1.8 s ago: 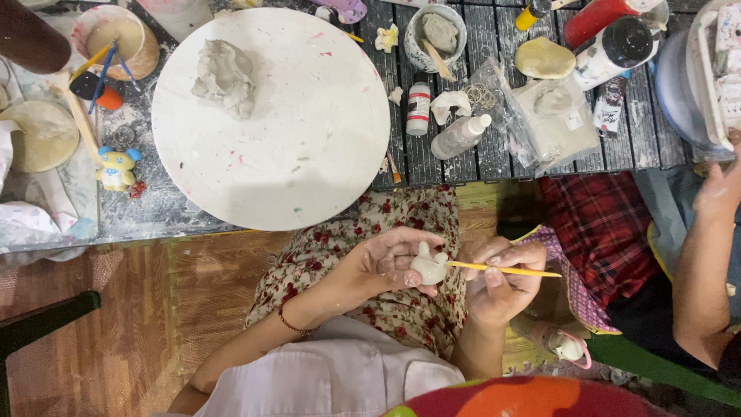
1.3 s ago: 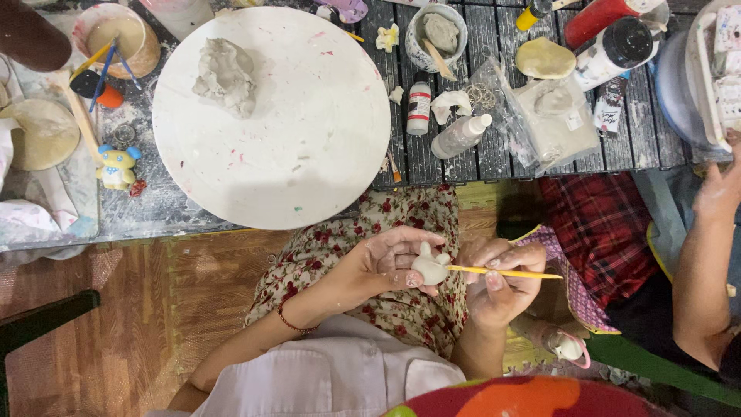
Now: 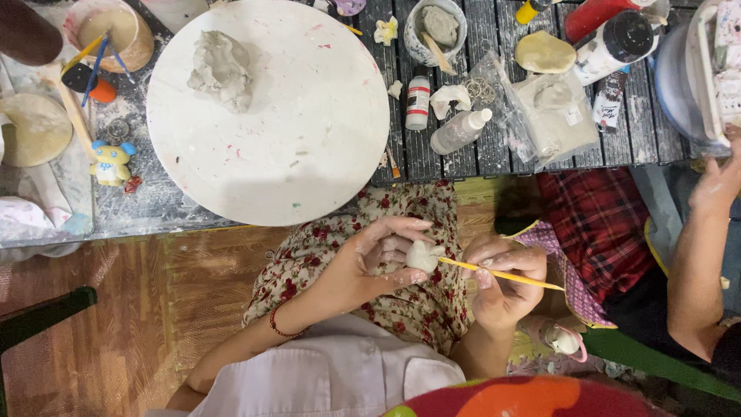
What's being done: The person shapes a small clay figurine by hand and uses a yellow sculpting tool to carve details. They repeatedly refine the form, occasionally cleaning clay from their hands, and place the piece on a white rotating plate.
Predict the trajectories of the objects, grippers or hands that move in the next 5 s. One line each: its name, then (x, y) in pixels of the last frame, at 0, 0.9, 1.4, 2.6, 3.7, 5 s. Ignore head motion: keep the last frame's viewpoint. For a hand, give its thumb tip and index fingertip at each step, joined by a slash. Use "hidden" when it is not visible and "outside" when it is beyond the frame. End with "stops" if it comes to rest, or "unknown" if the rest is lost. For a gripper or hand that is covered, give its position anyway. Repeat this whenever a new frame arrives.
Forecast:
yellow sculpting tool: (500, 275) (495, 273) (491, 271) (488, 272) (458, 297) (496, 281)
left hand: (419, 281)/(426, 230) (421, 284)/(426, 228) (422, 277)/(422, 223) (423, 278)/(425, 225) (417, 273)/(413, 218) (414, 275)/(417, 224)
right hand: (481, 272)/(499, 263) (470, 263)/(491, 260) (468, 263)/(487, 260) (466, 260)/(485, 260) (439, 283)/(460, 285) (488, 276)/(498, 269)

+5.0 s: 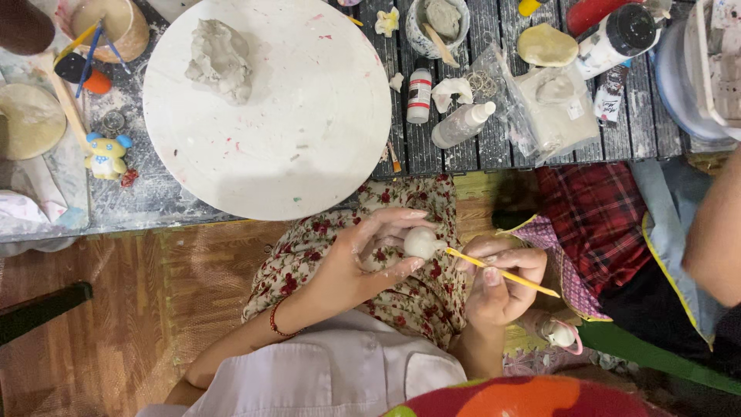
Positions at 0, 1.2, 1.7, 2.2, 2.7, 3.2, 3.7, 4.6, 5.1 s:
yellow sculpting tool: (500, 272) (501, 265) (500, 265) (499, 283) (466, 287) (465, 284) (497, 257) (504, 246) (509, 257)
right hand: (492, 268)/(502, 260) (483, 258)/(497, 253) (481, 257)/(496, 252) (481, 273)/(484, 271) (455, 269)/(456, 276) (456, 272)/(465, 271) (487, 252)/(498, 245) (493, 246)/(492, 237) (498, 255)/(501, 247)

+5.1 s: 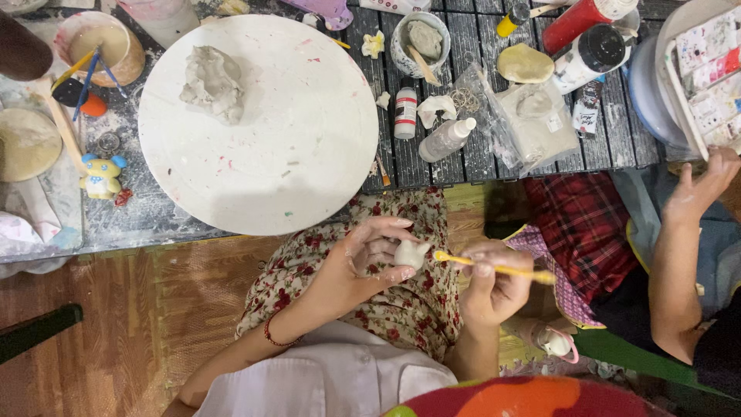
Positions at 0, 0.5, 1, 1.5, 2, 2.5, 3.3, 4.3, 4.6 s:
yellow sculpting tool: (493, 266) (445, 302) (442, 302) (456, 301) (448, 299) (493, 261) (492, 245) stops
left hand: (408, 278)/(407, 224) (410, 282)/(401, 223) (409, 280)/(402, 223) (413, 279)/(403, 221) (410, 277)/(403, 221) (399, 261)/(407, 219) (403, 269)/(410, 223) (404, 276)/(408, 222) (409, 277)/(413, 222)
right hand: (483, 265)/(485, 257) (433, 292)/(448, 298) (434, 290)/(451, 294) (437, 294)/(455, 290) (437, 287)/(456, 288) (485, 262)/(482, 255) (481, 245)/(478, 241) (475, 242)/(473, 236) (478, 240)/(482, 234)

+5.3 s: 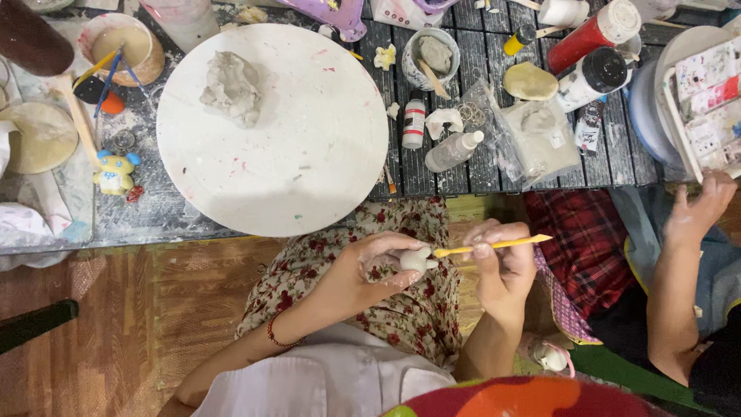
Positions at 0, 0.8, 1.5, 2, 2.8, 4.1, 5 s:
yellow sculpting tool: (492, 246) (485, 254) (502, 262) (478, 274) (475, 274) (481, 294) (448, 304)
left hand: (413, 280)/(421, 246) (409, 279)/(423, 246) (399, 255)/(432, 245) (406, 267)/(436, 240) (405, 269)/(432, 242) (406, 269)/(424, 241) (408, 273)/(400, 230)
right hand: (477, 243)/(485, 238) (470, 255)/(482, 247) (492, 254)/(501, 254) (472, 271)/(483, 268) (466, 268)/(481, 266) (471, 283)/(493, 284) (441, 300)/(460, 301)

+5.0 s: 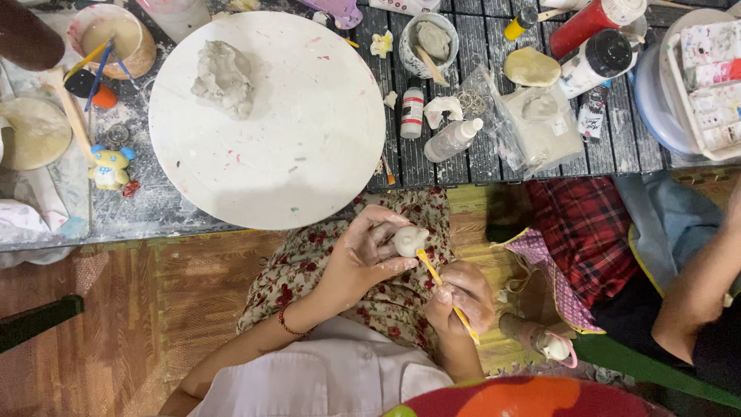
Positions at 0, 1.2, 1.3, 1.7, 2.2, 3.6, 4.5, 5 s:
yellow sculpting tool: (448, 297) (459, 292) (458, 291) (455, 296) (454, 295) (450, 299) (496, 266) (470, 226)
left hand: (408, 265)/(399, 222) (413, 269)/(403, 235) (413, 271)/(402, 235) (413, 269)/(404, 237) (412, 271)/(405, 240) (416, 270)/(403, 229) (411, 258)/(413, 219) (405, 253)/(374, 190)
right hand: (442, 293)/(461, 293) (455, 290)/(465, 282) (454, 292)/(468, 285) (447, 294)/(456, 285) (447, 293)/(460, 289) (449, 296)/(468, 295) (465, 253)/(469, 254) (428, 253)/(455, 231)

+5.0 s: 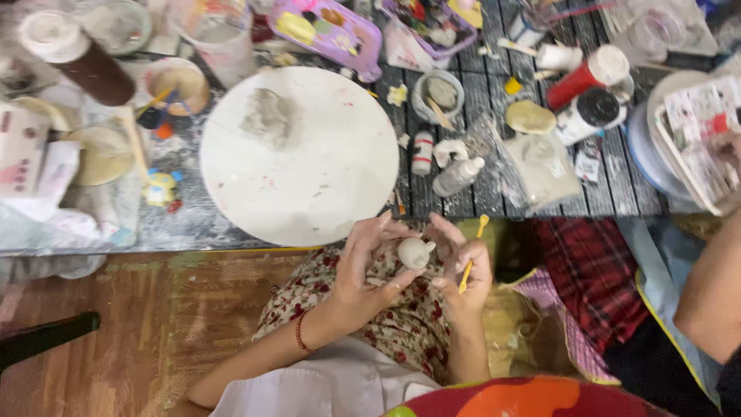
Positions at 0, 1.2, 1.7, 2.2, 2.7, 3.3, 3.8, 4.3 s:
small gray clay figurine: (413, 253) (412, 214) (418, 208) (434, 214) (432, 239) (430, 258) (431, 261) (426, 255)
yellow sculpting tool: (472, 255) (439, 207) (430, 204) (463, 226) (466, 239) (473, 251) stops
left hand: (412, 276)/(386, 217) (412, 238)/(395, 205) (412, 230)/(401, 200) (420, 235)/(424, 197) (421, 263)/(421, 227) (418, 280)/(411, 266) (419, 285)/(413, 268) (411, 272)/(408, 256)
right hand: (433, 277)/(459, 259) (423, 218)/(432, 196) (443, 206)/(425, 193) (460, 221)/(452, 222) (424, 257)/(455, 245) (426, 277)/(460, 259) (432, 284)/(458, 263) (419, 274)/(455, 260)

